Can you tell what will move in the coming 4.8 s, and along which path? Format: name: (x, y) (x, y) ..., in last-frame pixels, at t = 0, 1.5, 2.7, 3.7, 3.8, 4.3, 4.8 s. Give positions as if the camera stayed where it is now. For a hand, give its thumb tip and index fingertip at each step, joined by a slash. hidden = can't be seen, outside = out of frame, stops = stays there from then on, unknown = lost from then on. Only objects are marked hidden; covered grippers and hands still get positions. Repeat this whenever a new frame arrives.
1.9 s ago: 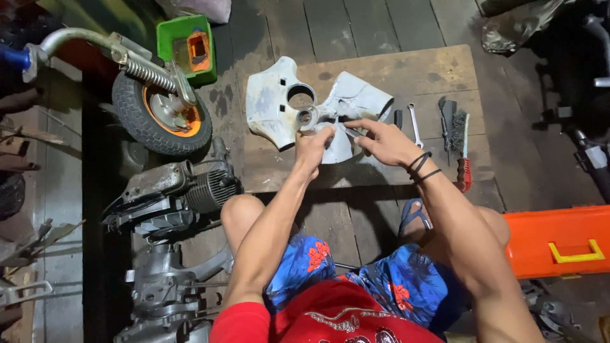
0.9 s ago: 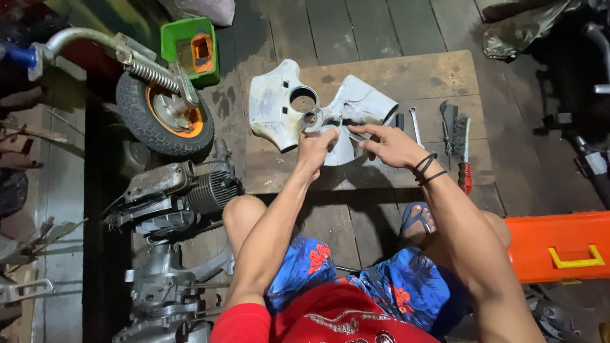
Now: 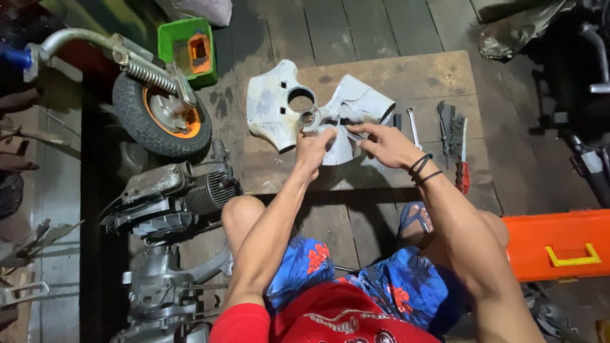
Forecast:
light grey scooter handlebar housing: (343, 116) (345, 116) (340, 114) (341, 114) (341, 114) (345, 114) (328, 110)
long flat metal file: (356, 136) (357, 136) (356, 136) (354, 134) (354, 132) (356, 132) (402, 109)
left hand: (339, 132)/(330, 129) (340, 129)/(333, 131) (336, 129)/(329, 129) (336, 128)/(328, 128) (335, 127)/(327, 127) (338, 131)/(334, 132) (319, 116)/(317, 120)
right hand: (363, 144)/(351, 132) (363, 144)/(352, 130) (362, 142)/(352, 130) (361, 141)/(348, 125) (360, 140)/(347, 125) (363, 139)/(351, 126) (397, 116)/(399, 101)

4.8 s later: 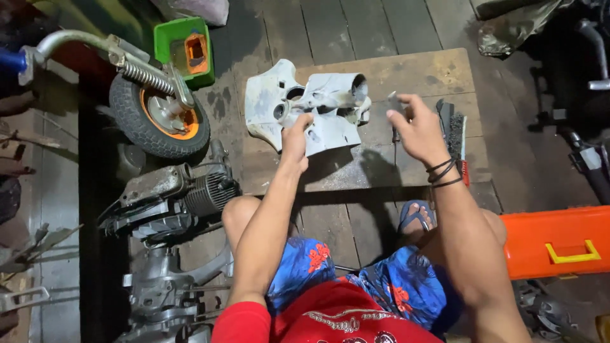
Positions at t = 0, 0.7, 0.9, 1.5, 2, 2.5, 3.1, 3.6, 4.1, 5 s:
light grey scooter handlebar housing: (324, 110) (332, 111) (335, 112) (339, 114) (366, 121) (377, 113) (365, 111) (332, 95) (363, 103) (361, 86)
long flat metal file: (398, 107) (402, 114) (403, 112) (384, 124) (437, 104) (427, 110) (415, 117) (446, 119) (399, 162) (385, 136)
left hand: (315, 115)/(313, 120) (327, 121)/(321, 124) (335, 126)/(322, 124) (332, 129)/(327, 130) (353, 148)/(345, 124) (378, 171)/(380, 140) (360, 153)/(354, 121) (327, 121)/(317, 113) (351, 144)/(342, 120) (325, 92)/(336, 97)
right hand: (393, 114)/(396, 99) (394, 121)/(401, 112) (396, 119)/(403, 112) (391, 135)/(386, 119) (433, 109)/(433, 107) (439, 83)/(431, 85) (383, 124)/(415, 90) (466, 88)/(448, 96) (411, 97)/(394, 107) (357, 152)/(382, 116)

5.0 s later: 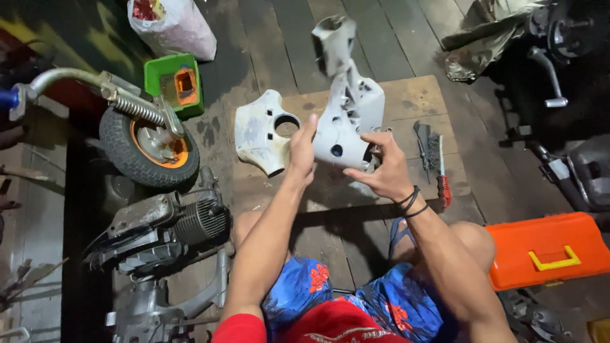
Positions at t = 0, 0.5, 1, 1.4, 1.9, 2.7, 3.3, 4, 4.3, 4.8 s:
light grey scooter handlebar housing: (345, 110) (336, 116) (340, 115) (348, 119) (341, 108) (326, 114) (287, 117) (312, 112) (309, 113) (353, 115)
long flat metal file: (370, 154) (378, 148) (396, 138) hidden hidden hidden (440, 142) (427, 146) (433, 138) (456, 139)
left hand: (312, 116)/(323, 120) (326, 123)/(324, 134) (319, 127)/(321, 136) (319, 132)/(319, 140) (307, 132)/(308, 140) (300, 126)/(300, 145) (257, 118)/(273, 135) (314, 125)/(308, 138) (314, 126)/(309, 134) (350, 126)/(337, 142)
right hand: (345, 170)/(365, 135) (352, 158)/(368, 130) (383, 141)/(388, 117) (371, 153)/(369, 123) (374, 152)/(370, 116) (391, 131)/(389, 133) (429, 115)/(417, 122) (441, 109)/(428, 105) (435, 116)/(439, 109) (455, 132)/(459, 127)

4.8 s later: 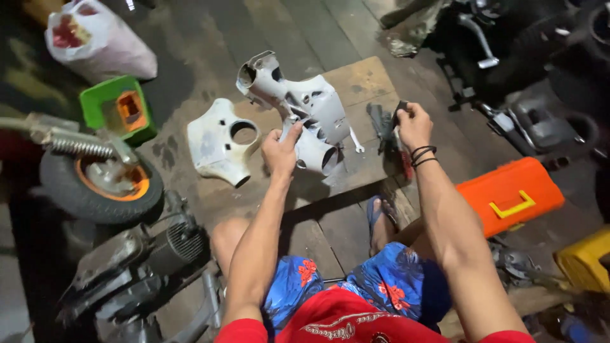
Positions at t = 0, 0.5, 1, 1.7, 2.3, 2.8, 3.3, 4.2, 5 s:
light grey scooter handlebar housing: (298, 114) (320, 105) (304, 107) (280, 113) (271, 116) (268, 124) (274, 128) (268, 144) (277, 149)
long flat metal file: (401, 119) (403, 133) (379, 154) (366, 143) stops
small thin metal file: (375, 130) (375, 130) (375, 130) (375, 130) (375, 130) (371, 128) (365, 126) (309, 150) (309, 154)
left hand: (298, 125)/(289, 143) (314, 115)/(307, 133) (304, 120)/(296, 137) (284, 128)/(277, 142) (276, 128)/(269, 147) (275, 135)/(266, 153) (278, 144)/(265, 159) (266, 153)/(259, 168) (272, 139)/(272, 163)
right hand: (401, 112)/(404, 106) (421, 131)/(425, 133) (382, 164)/(384, 162) (381, 148)/(381, 138) (386, 141)/(389, 143) (383, 135)/(392, 134) (372, 114)/(371, 118) (303, 135)/(307, 132) (306, 142)/(310, 137)

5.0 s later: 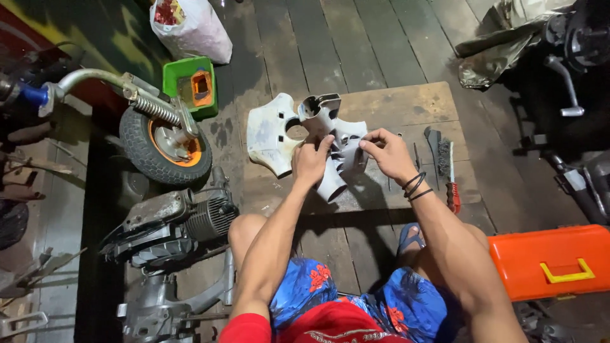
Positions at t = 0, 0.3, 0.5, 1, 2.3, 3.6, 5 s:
light grey scooter handlebar housing: (332, 145) (334, 151) (344, 161) (340, 152) (340, 145) (345, 143) (334, 134)
small thin metal file: (359, 157) (364, 164) (369, 167) (370, 165) (361, 143) hidden (345, 132)
left hand: (331, 134)/(323, 157) (323, 132)/(314, 159) (334, 130)/(324, 159) (333, 133)/(323, 159) (344, 143)/(332, 149) (345, 144)/(334, 149) (332, 136)/(321, 144)
right hand: (361, 144)/(365, 141) (371, 139)/(373, 138) (373, 139)/(376, 142) (378, 138)/(380, 139) (361, 140)/(361, 136) (357, 142)/(363, 142) (348, 133)/(355, 129)

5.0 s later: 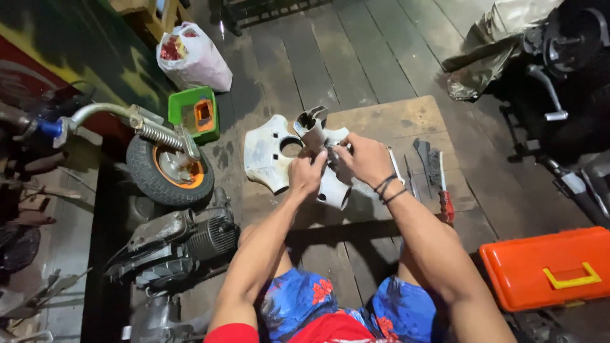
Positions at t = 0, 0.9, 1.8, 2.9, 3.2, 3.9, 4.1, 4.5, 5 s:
small thin metal file: (338, 150) (331, 155) (341, 156) (344, 154) (331, 157) (329, 158) (330, 157) (334, 156) (342, 158)
left hand: (326, 154)/(317, 162) (316, 149)/(317, 171) (324, 150)/(325, 161) (315, 149)/(315, 161) (314, 149)/(314, 157) (318, 150)/(317, 170) (320, 150)/(318, 168) (325, 152)/(321, 174) (315, 146)/(315, 155)
right hand: (341, 150)/(347, 147) (338, 152)/(344, 154) (349, 155)/(353, 155) (351, 154)/(356, 155) (339, 160)/(342, 158) (335, 159)/(341, 159) (335, 157)/(340, 159) (342, 166)/(349, 164) (349, 160)/(355, 160)

